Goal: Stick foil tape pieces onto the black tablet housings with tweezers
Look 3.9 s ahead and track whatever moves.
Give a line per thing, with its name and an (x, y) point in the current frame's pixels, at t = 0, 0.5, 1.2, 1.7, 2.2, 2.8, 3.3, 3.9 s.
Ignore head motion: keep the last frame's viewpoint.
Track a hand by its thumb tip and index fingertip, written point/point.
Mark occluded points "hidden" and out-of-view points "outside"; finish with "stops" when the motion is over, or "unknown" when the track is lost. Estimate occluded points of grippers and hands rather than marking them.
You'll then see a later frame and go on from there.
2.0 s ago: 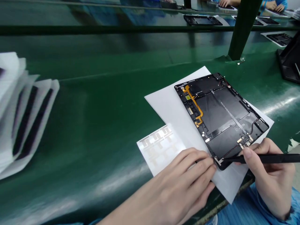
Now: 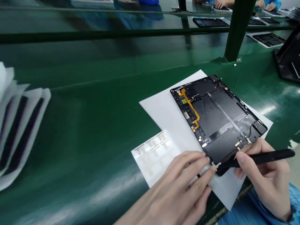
black tweezers: (257, 159) (254, 159) (254, 163) (250, 154) (251, 151) (247, 148) (273, 130) (258, 133)
black tablet housing on white liner: (218, 121) (218, 121) (218, 121) (218, 121) (218, 121) (218, 121) (218, 121) (213, 125)
left hand: (200, 181)/(218, 173) (190, 175)/(216, 167) (192, 174)/(215, 169) (195, 177)/(213, 175) (195, 180)/(215, 175) (204, 178)/(216, 171) (192, 151)/(213, 147) (175, 90)/(170, 92)
right hand: (234, 153)/(239, 169) (231, 154)/(238, 174) (229, 164)/(233, 173) (231, 158)/(233, 164) (231, 154)/(233, 159) (232, 150)/(234, 156) (255, 129)/(255, 136) (250, 129)/(244, 140)

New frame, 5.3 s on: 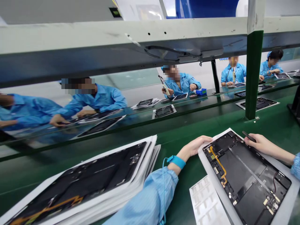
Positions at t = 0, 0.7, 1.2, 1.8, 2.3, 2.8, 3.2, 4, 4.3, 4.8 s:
black tweezers: (250, 137) (257, 132) (254, 132) (232, 125) (225, 119) (218, 113) (266, 140) (212, 167) stops
black tablet housing on white liner: (246, 176) (204, 140) (161, 155) (87, 179) stops
black tablet housing on white liner: (259, 104) (259, 104) (259, 104) (259, 104) (242, 108) (225, 112) (235, 141) (253, 169) stops
white backing sheet of foil tape pieces: (209, 206) (209, 206) (209, 206) (209, 206) (217, 199) (220, 209) (216, 210) (220, 215) stops
left hand: (215, 140)/(217, 142) (164, 125)/(166, 127) unknown
right hand: (242, 141)/(245, 145) (252, 134)/(255, 139) (250, 136)/(252, 141) (231, 129)/(233, 127) (229, 117)/(231, 114) (220, 118)/(221, 114) (268, 145)/(266, 146) (196, 178)/(210, 179) (203, 172)/(210, 174) (205, 173)/(209, 174)

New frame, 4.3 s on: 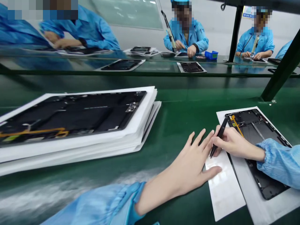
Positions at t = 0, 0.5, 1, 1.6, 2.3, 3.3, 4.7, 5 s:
black tweezers: (219, 136) (218, 137) (275, 150) outside outside (298, 206) (299, 217) (293, 206)
small foil tape piece: hidden (210, 160) (253, 166) (258, 190) (257, 189) (255, 187) (258, 192) (258, 191)
left hand: (221, 169)/(220, 135) (220, 170)/(219, 138) (218, 168)/(222, 144) (239, 207)/(249, 206) (238, 205)/(252, 204) (239, 206)/(262, 197) (233, 195)/(252, 195) (231, 193)/(251, 194)
right hand: (208, 140)/(214, 144) (209, 141)/(215, 144) (255, 155)/(265, 158) (274, 187)/(279, 205) (273, 187)/(279, 208) (266, 190)/(270, 201) (265, 195)/(271, 209) (266, 196)/(271, 206)

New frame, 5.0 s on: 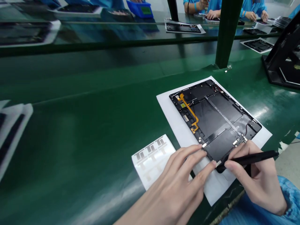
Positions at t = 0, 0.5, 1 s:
black tweezers: (248, 159) (244, 149) (244, 149)
right hand: (227, 163)/(231, 170) (228, 152)/(228, 159) (229, 152)/(228, 155)

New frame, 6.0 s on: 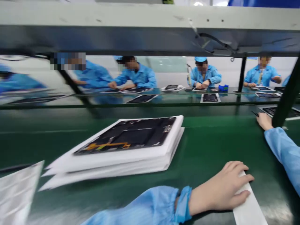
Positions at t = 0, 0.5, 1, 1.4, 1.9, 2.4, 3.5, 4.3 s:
black tweezers: (255, 114) (256, 113) (250, 111) (243, 110) (234, 108) outside (247, 166) (245, 158)
black tablet housing on white liner: (281, 112) (280, 113) (276, 112) (272, 113) (228, 109) (258, 155) (270, 173) (270, 173)
white backing sheet of foil tape pieces: (248, 206) (248, 206) (248, 206) (248, 206) (245, 201) (245, 204) (234, 192) (234, 192)
left hand: (249, 198)/(253, 182) (243, 195)/(253, 183) (241, 196)/(251, 183) (241, 190)/(251, 180) (240, 177)/(244, 176) (233, 182)/(243, 176) (236, 201)/(241, 195) (235, 204)/(243, 191)
right hand: (255, 119)/(258, 117) (255, 118)/(259, 116) (256, 117)/(260, 114) (255, 117)/(258, 114) (234, 113)/(236, 111) outside (237, 163)/(243, 169) (239, 164)/(241, 167)

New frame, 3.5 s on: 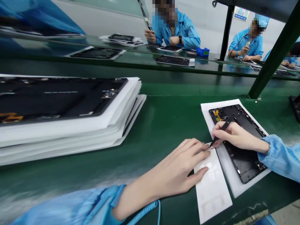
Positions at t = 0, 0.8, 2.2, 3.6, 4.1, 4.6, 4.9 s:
black tweezers: (219, 134) (219, 128) (276, 172) (274, 170) (271, 170) (272, 169) (269, 170)
small foil tape piece: (208, 149) (208, 148) (240, 172) (238, 173) (237, 174) (239, 176) (239, 176)
left hand: (206, 165)/(211, 160) (205, 168)/(214, 156) (238, 184)/(242, 187) unknown
right hand: (208, 133)/(215, 137) (212, 133)/(213, 136) (257, 162)/(260, 175) (254, 162)/(256, 174) (248, 164)/(250, 175) (252, 163)/(256, 177) (248, 163)/(253, 178)

